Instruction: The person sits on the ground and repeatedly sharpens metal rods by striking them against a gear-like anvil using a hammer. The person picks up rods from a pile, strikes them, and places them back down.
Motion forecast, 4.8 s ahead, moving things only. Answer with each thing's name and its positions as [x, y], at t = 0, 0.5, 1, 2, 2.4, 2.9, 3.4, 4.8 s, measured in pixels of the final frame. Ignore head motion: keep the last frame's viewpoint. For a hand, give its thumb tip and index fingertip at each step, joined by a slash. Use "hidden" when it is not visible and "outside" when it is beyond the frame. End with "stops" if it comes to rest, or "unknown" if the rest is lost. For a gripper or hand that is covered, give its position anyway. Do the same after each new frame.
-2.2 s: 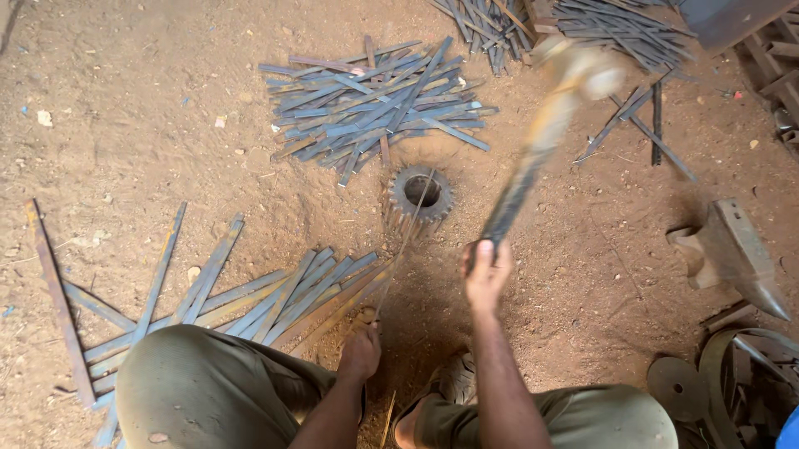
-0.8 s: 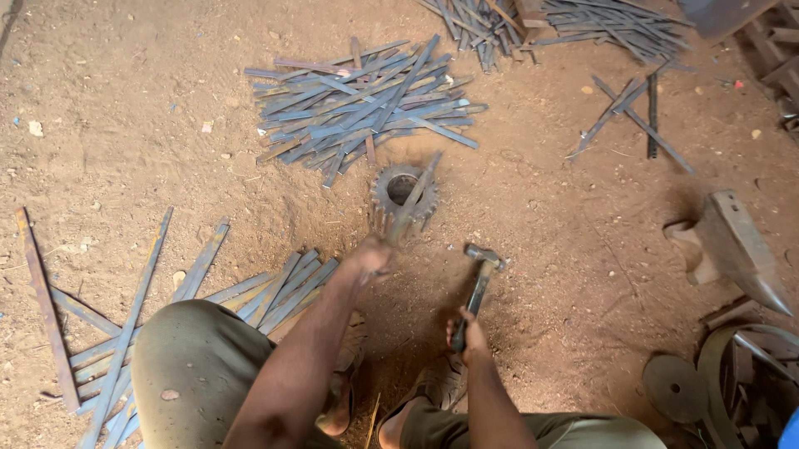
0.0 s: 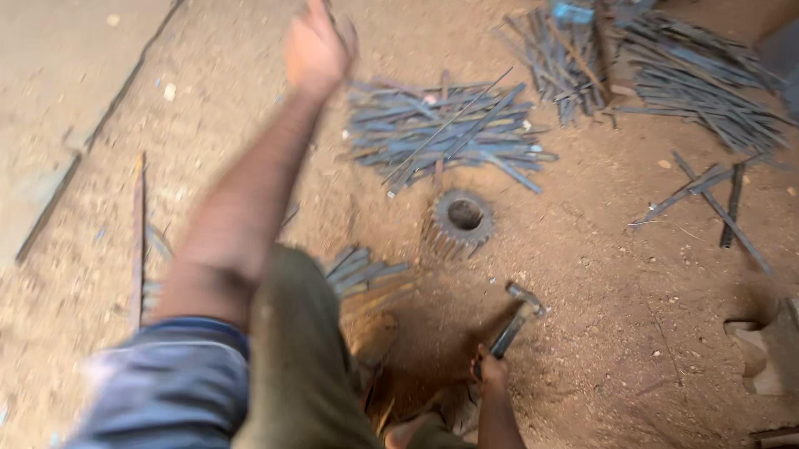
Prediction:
hammer with black-wrapped handle: [508, 333] [498, 335] [504, 345] [539, 362] [533, 363] [520, 385] [572, 268] [537, 239]
grey flat metal strip: [330, 283] [330, 283] [254, 305] [476, 171] [478, 246] [484, 231] [470, 240] [461, 243]
left hand: [349, 30]/[324, 17] [203, 406]/[164, 391] [225, 416]/[212, 399] [432, 248]/[436, 262] [468, 273]/[478, 284] [483, 258]/[493, 265] [432, 318]/[422, 295] [404, 323]/[404, 319]
right hand: [480, 342]/[480, 351] [526, 340]/[527, 345] [533, 362]/[541, 361] [561, 365]/[575, 364] [562, 364]/[575, 364] [516, 393]/[510, 395] [527, 321]/[546, 320] [513, 284]/[507, 298]

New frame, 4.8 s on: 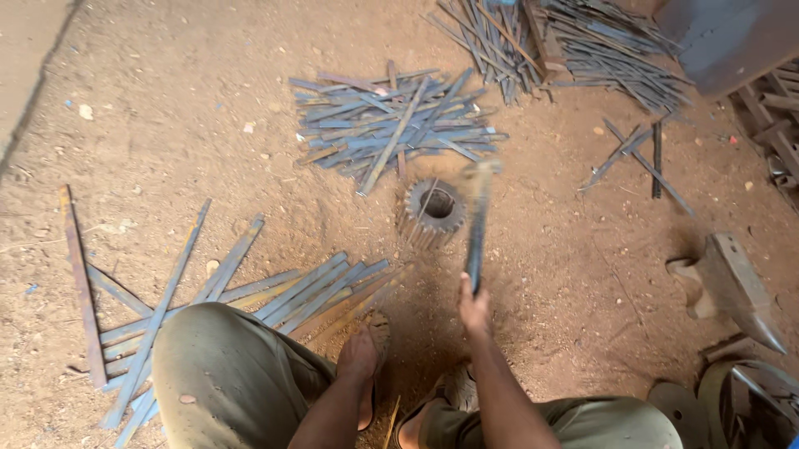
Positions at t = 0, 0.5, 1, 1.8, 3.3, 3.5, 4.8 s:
hammer with black-wrapped handle: [478, 227] [469, 301] [469, 302] [457, 305] [468, 321] [479, 311] [550, 152]
grey flat metal strip: [407, 243] [410, 227] [450, 217] [411, 252] [418, 219] [419, 223] [405, 257]
left hand: [364, 335]/[363, 331] [377, 274]/[369, 287] [410, 216]/[390, 160] [419, 277]/[434, 284] [408, 284]/[399, 293] [393, 293]/[386, 315] [386, 327]/[376, 351]
right hand: [463, 275]/[460, 289] [452, 305]/[471, 276] [429, 273]/[422, 273] [436, 342]/[465, 342] [469, 369]/[468, 382] [466, 343]/[470, 352] [500, 227]/[499, 224]

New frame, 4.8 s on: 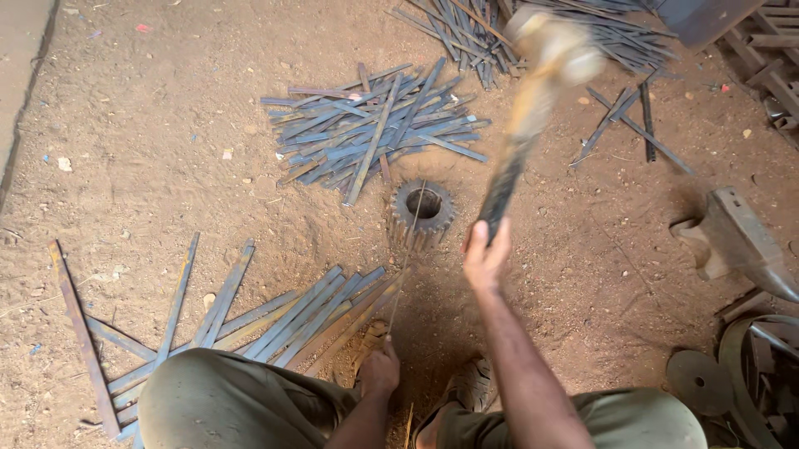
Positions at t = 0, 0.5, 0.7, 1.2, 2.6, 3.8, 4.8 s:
hammer with black-wrapped handle: [522, 137] [468, 208] [457, 205] [473, 250] [480, 294] [493, 313] [494, 323]
grey flat metal strip: [407, 258] [400, 255] [403, 259] [400, 259] [381, 132] stops
blue flat metal strip: [317, 318] [317, 318] [317, 318] [317, 318] [283, 351] [385, 121] [422, 225]
left hand: [388, 336]/[383, 361] [383, 332]/[374, 354] [390, 334]/[380, 355] [390, 333]/[379, 342] outside [326, 247]/[334, 251] [422, 238]/[443, 254]
right hand: [481, 222]/[481, 219] [471, 265]/[463, 267] [459, 266]/[457, 260] [471, 287]/[466, 296] [473, 318]/[475, 339] [484, 329]/[478, 342] [486, 350]/[497, 347]

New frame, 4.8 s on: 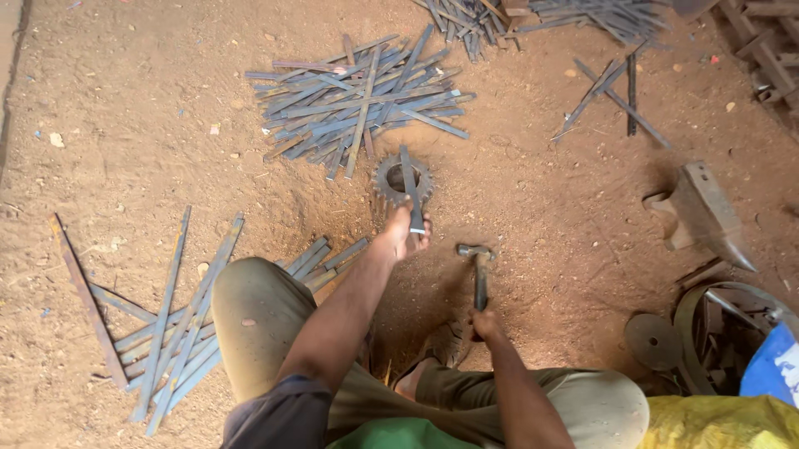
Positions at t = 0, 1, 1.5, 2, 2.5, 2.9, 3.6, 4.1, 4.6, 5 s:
hammer with black-wrapped handle: [481, 284] [475, 291] [478, 291] [473, 285] [450, 283] [455, 283] [459, 297] [481, 299] [486, 293] [483, 292]
blue flat metal strip: [411, 190] [413, 191] [394, 166] [364, 131] stops
rusty reddish flat metal strip: hidden hidden hidden hidden [282, 334] [292, 334] [260, 323] [383, 133] [423, 218] [439, 197]
left hand: [408, 201]/[428, 216] [415, 207]/[424, 214] [382, 205]/[380, 225] [221, 271]/[205, 271] [267, 389]/[244, 381] [278, 371]/[264, 357] [227, 355]/[223, 357] [318, 205]/[319, 213] [418, 243]/[430, 253] [440, 204]/[461, 217]
right hand: [471, 308]/[482, 306] [464, 315]/[462, 317] [465, 306]/[462, 316] [463, 302]/[467, 312] [470, 297]/[479, 282] [472, 295]/[487, 283] [471, 310]/[482, 297] [493, 309]/[503, 294] [499, 303]/[510, 286] [499, 306]/[509, 289]

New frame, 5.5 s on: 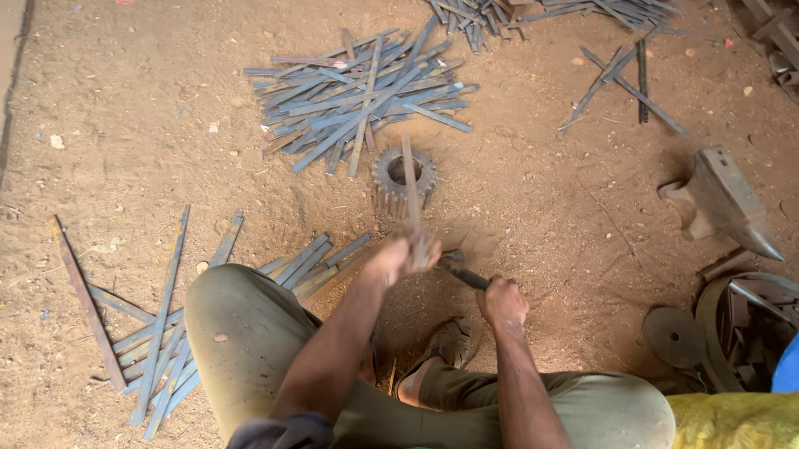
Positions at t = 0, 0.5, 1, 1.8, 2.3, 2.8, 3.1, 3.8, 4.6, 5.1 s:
hammer with black-wrapped handle: [472, 277] [447, 282] [469, 222] [525, 174] [511, 164] [435, 218] [457, 260] [456, 264] stops
rusty reddish flat metal strip: [412, 200] [383, 222] [329, 235] [323, 216] [322, 232] [312, 232] [328, 213] [413, 184] [411, 157] [433, 240]
left hand: [413, 227]/[426, 237] [355, 277]/[351, 291] [266, 247]/[245, 239] [261, 257]/[254, 262] [261, 270]/[242, 284] [254, 274]/[235, 286] [272, 247]/[251, 257] [413, 221]/[423, 221] [409, 172]/[422, 174] [444, 323]/[450, 337]
right hand: [486, 291]/[494, 287] [443, 301]/[454, 302] [460, 259]/[463, 257] [484, 242]/[493, 230] [481, 201]/[487, 172] [436, 256]/[439, 262] [444, 293]/[459, 289] [442, 292]/[462, 285] [440, 311]/[465, 294] [436, 255]/[420, 263]

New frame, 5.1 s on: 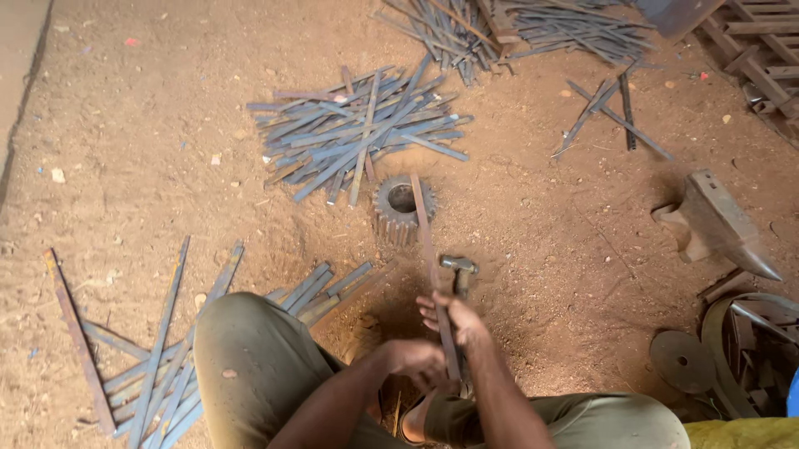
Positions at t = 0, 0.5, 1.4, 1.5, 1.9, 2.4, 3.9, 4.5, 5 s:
hammer with black-wrapped handle: [461, 297] [461, 297] [459, 308] [459, 304] [461, 305] [467, 293] [457, 289] [440, 293] [425, 300]
rusty reddish flat metal strip: [433, 274] [474, 265] [404, 219] [410, 204] [418, 199] [394, 216] [344, 169] [279, 142] [279, 142]
left hand: [449, 361]/[455, 376] [354, 195]/[376, 164] [398, 240]/[409, 245] [409, 217]/[423, 226] [416, 209]/[432, 215] [374, 297]/[369, 292] [317, 198]/[281, 184] [201, 385]/[163, 382] [174, 439]/[156, 415]
right hand: [437, 290]/[421, 298] [486, 279]/[492, 268] [448, 322]/[456, 314] [454, 329]/[463, 324] [450, 345]/[473, 334] [456, 311]/[454, 317] [453, 326]/[476, 314] [443, 336]/[462, 322] [427, 346]/[449, 332]

